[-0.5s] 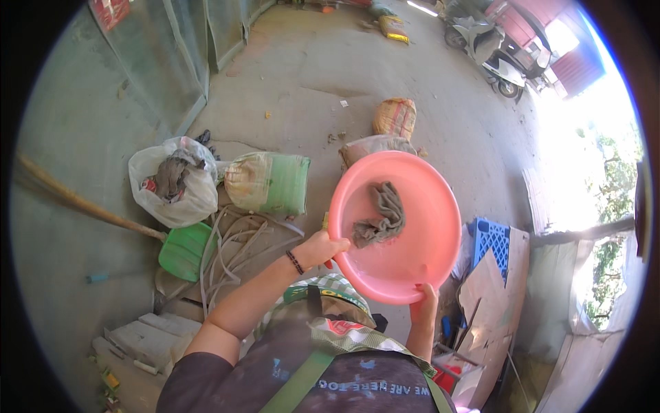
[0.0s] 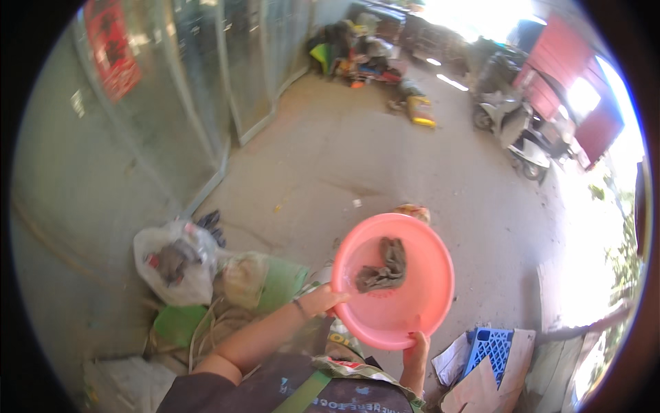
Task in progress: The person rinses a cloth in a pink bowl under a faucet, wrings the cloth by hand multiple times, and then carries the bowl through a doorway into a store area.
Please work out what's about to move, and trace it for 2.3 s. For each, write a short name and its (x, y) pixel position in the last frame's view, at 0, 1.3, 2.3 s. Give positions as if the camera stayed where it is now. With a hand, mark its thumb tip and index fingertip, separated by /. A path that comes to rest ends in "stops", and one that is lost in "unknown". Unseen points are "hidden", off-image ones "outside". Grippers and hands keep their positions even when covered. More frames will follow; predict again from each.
pink plastic bowl: (393, 281) (250, 79) (189, 61)
gray wrung cloth: (388, 268) (248, 76) (190, 60)
clear plastic door curtain: (232, 67) (232, 67) (227, 14)
left hand: (349, 293)/(350, 296) (235, 88)/(238, 91) (182, 69)/(185, 69)
right hand: (414, 331)/(415, 318) (278, 82)/(275, 83) (208, 56)/(207, 58)

